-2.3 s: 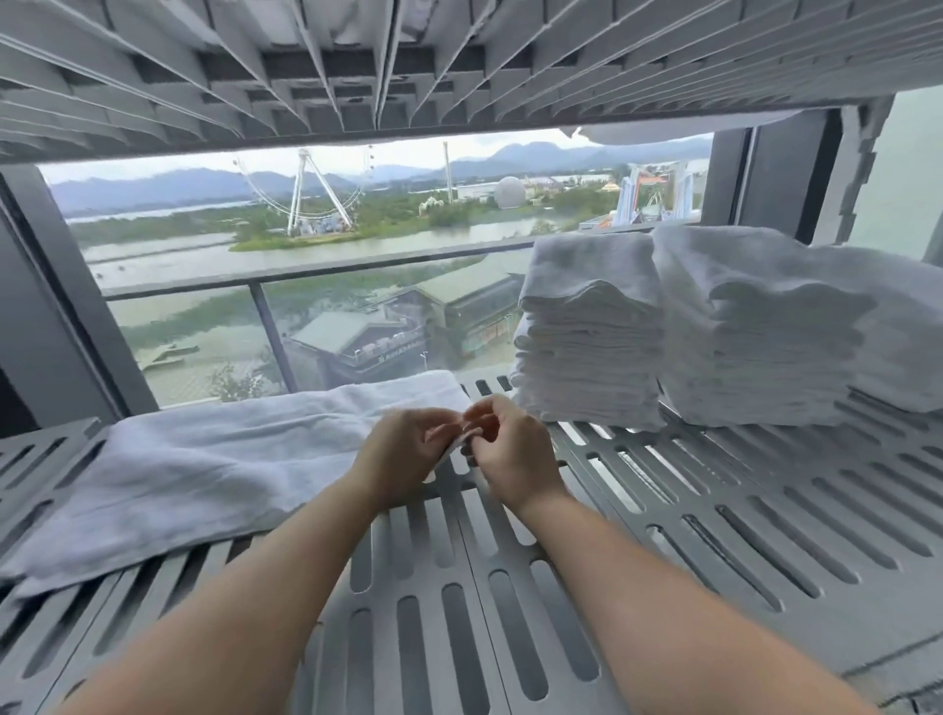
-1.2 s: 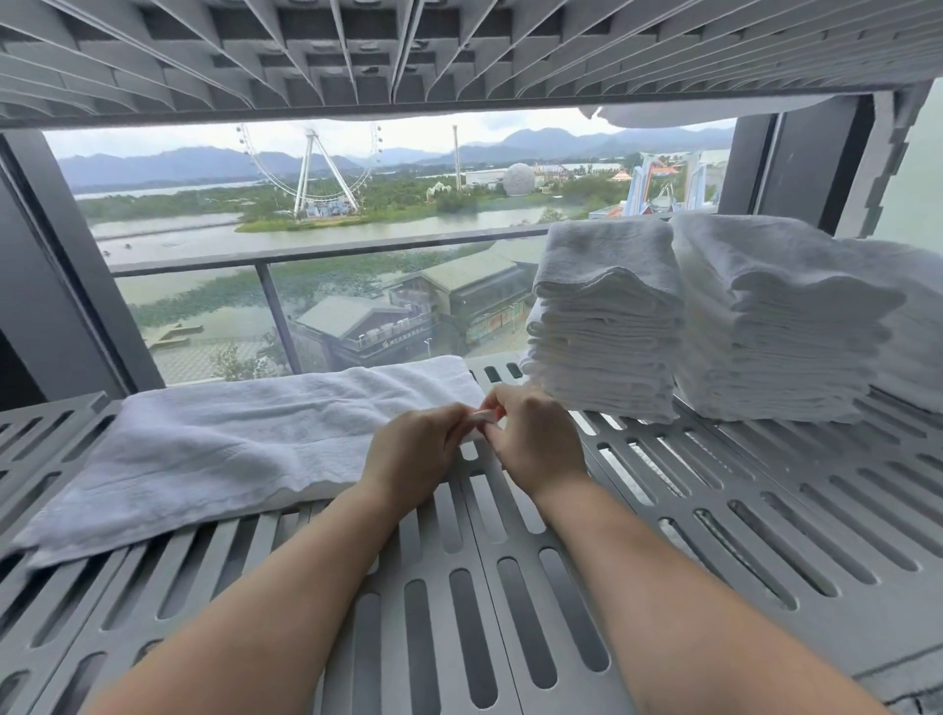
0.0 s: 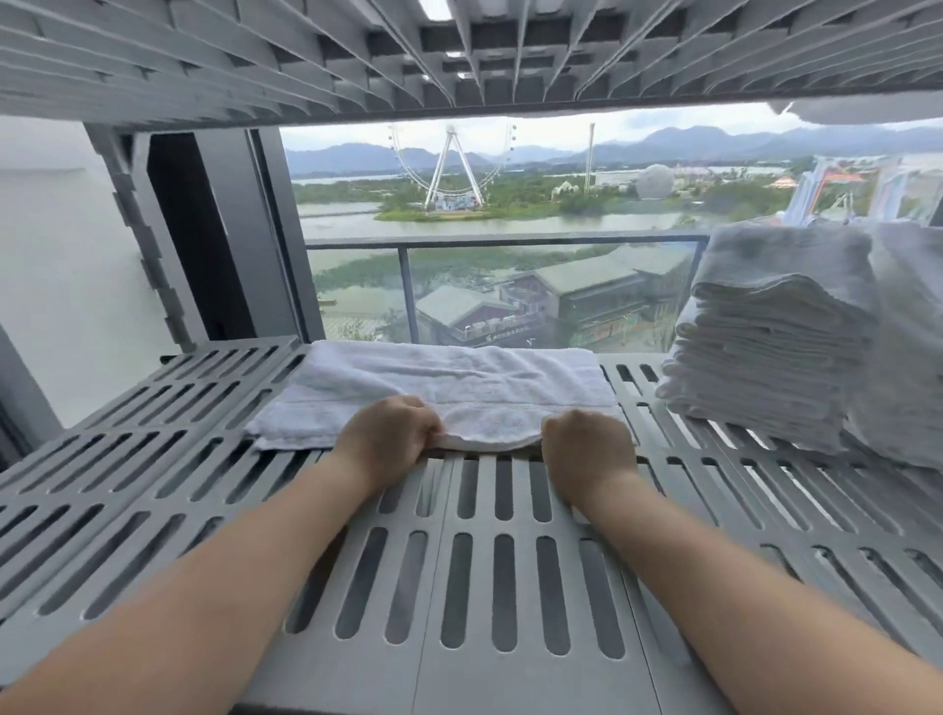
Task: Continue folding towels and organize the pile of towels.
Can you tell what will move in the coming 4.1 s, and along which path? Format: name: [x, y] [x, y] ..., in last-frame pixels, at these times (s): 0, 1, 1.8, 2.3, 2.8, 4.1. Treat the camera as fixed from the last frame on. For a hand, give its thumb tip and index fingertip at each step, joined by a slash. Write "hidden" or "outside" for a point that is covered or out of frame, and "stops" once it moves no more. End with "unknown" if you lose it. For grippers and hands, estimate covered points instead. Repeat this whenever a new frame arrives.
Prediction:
white towel: [449, 392] [409, 391] [410, 389] [402, 392] [406, 389] [422, 392]
left hand: [425, 427]/[437, 434] [282, 411]/[290, 415] [262, 410]/[291, 401] [258, 428]/[269, 422] [264, 407]/[272, 408] [317, 428]/[320, 424]
right hand: [576, 437]/[559, 444] [548, 424]/[544, 424] [542, 426]/[543, 440] [543, 431]/[543, 445] [575, 440]/[562, 431] [567, 432]/[567, 431]

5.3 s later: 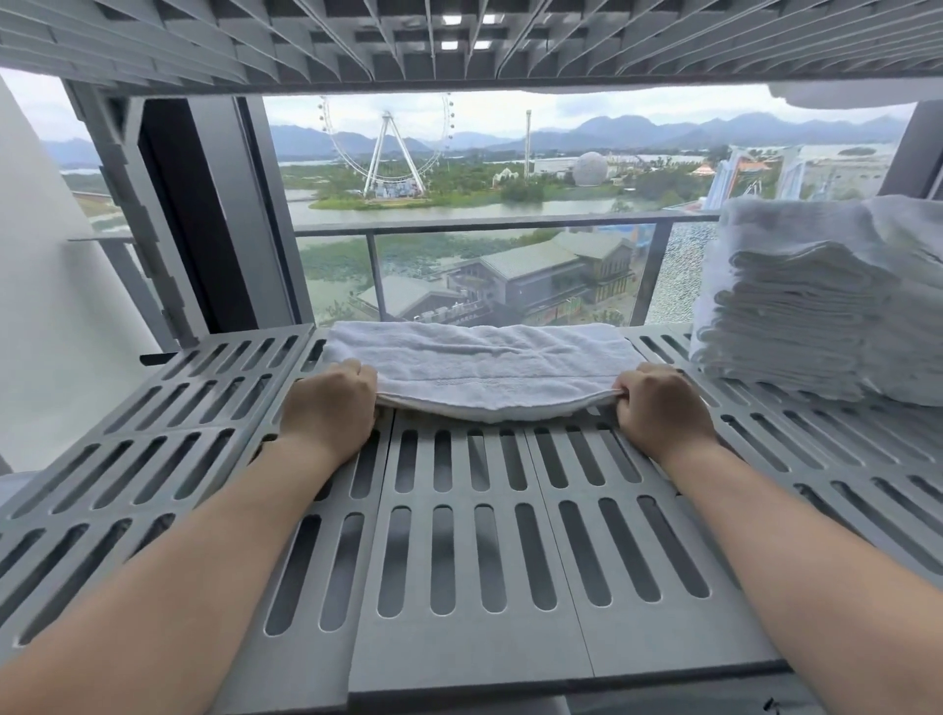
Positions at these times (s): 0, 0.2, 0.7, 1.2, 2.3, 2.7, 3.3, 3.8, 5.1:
white towel: [486, 369] [488, 351] [506, 286] [497, 352] [550, 516] [547, 535] [522, 487] [504, 441] [509, 476]
left hand: [351, 394]/[355, 396] [351, 369]/[363, 367] [375, 309]/[377, 307] [367, 375]/[378, 376] [255, 668]/[296, 649] [287, 650]/[315, 678] [464, 417]/[485, 412] [478, 338]/[454, 361] [422, 327]/[410, 330]
right hand: [635, 398]/[627, 397] [631, 378]/[627, 386] [628, 277]/[625, 280] [654, 385]/[634, 389] [876, 669]/[812, 639] [807, 624]/[783, 618] [564, 425]/[558, 430] [533, 342]/[527, 348] [620, 353]/[623, 353]

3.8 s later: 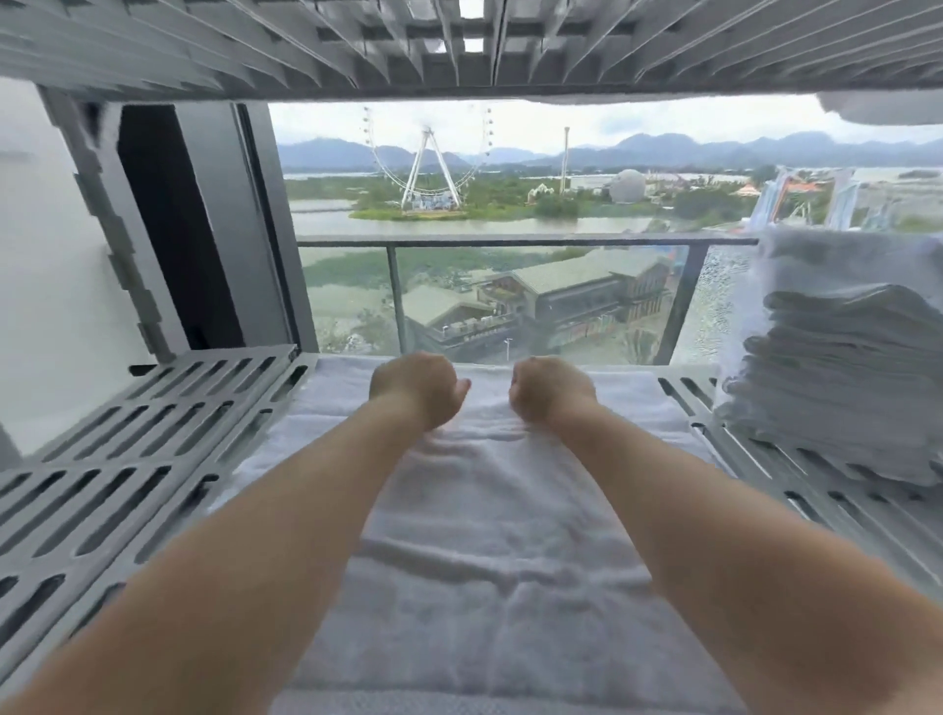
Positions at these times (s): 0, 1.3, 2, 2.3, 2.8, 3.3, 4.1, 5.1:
white towel: [483, 494] [475, 549] [496, 623] [494, 629] [489, 621] [442, 607] [426, 595] [484, 570]
left hand: [461, 374]/[431, 399] [386, 364]/[373, 366] [285, 569]/[305, 578] [254, 578]/[305, 550] [237, 577]/[262, 574] [253, 438]/[252, 454] [307, 418]/[346, 421] [598, 437]/[596, 434]
right hand: [525, 380]/[520, 385] [619, 407]/[623, 405] [732, 594]/[696, 590] [742, 603]/[702, 604] [762, 619]/[719, 630] [450, 509]/[466, 519] [383, 439]/[387, 450] [660, 428]/[680, 438]

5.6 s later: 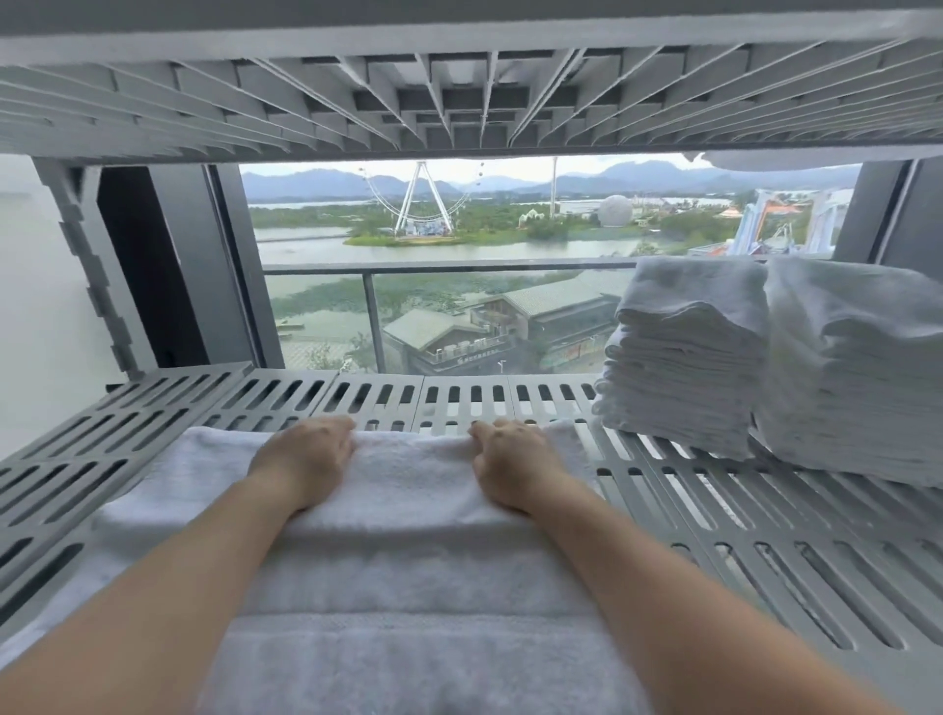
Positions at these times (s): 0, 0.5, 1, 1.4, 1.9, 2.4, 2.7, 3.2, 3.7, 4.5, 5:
white towel: [401, 538] [385, 545] [356, 568] [327, 614] [305, 612] [347, 535] [383, 483] [384, 480] [386, 476] [401, 480] [385, 478]
left hand: [347, 434]/[351, 432] [353, 454]/[336, 460] [310, 576]/[319, 520] outside/[265, 661] outside/[130, 712] [158, 506]/[214, 494] [272, 432]/[295, 432] [332, 412]/[332, 417] [336, 424]/[317, 432] [403, 409]/[405, 411] [453, 464]/[443, 426]
right hand: [486, 453]/[477, 435] [443, 465]/[464, 470] [413, 569]/[436, 575] outside/[449, 680] outside/[508, 708] [533, 511]/[514, 486] [504, 431]/[497, 435] [475, 413]/[494, 436] [481, 421]/[497, 435] [480, 442]/[515, 412] [506, 441]/[557, 436]

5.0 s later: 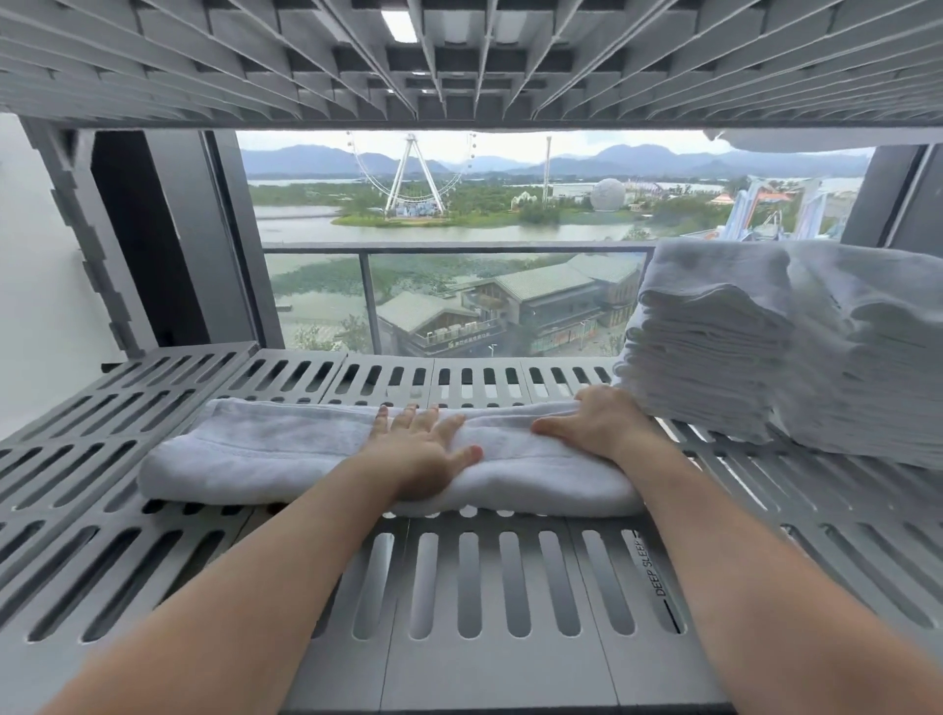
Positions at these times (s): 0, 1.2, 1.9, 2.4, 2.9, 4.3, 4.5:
white towel: [405, 460] [411, 458] [370, 459] [280, 458] [272, 458] [266, 448] [263, 445]
left hand: [477, 445]/[463, 408] [472, 444]/[456, 403] [329, 406]/[314, 389] [205, 372]/[249, 414] [167, 366]/[236, 409] [237, 393]/[225, 402] [219, 386]/[212, 400]
right hand: [529, 423]/[577, 418] [555, 399]/[568, 415] [423, 331]/[429, 348] [275, 363]/[277, 369] [214, 387]/[236, 414] [246, 413]/[260, 434] [225, 411]/[247, 418]

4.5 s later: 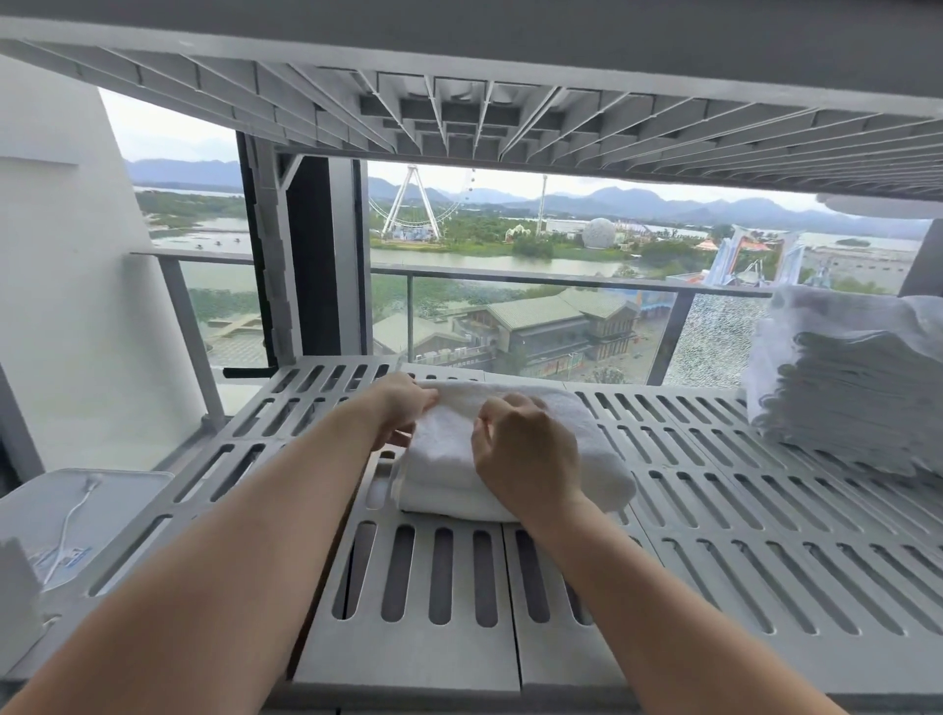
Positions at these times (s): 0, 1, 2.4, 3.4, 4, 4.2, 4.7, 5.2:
white towel: [494, 453] [506, 466] [877, 487] outside outside outside outside outside
left hand: [434, 396]/[427, 408] [474, 409]/[479, 409] [858, 473]/[825, 406] outside outside outside outside outside
right hand: [483, 418]/[490, 426] [489, 453]/[489, 434] outside outside outside outside outside outside

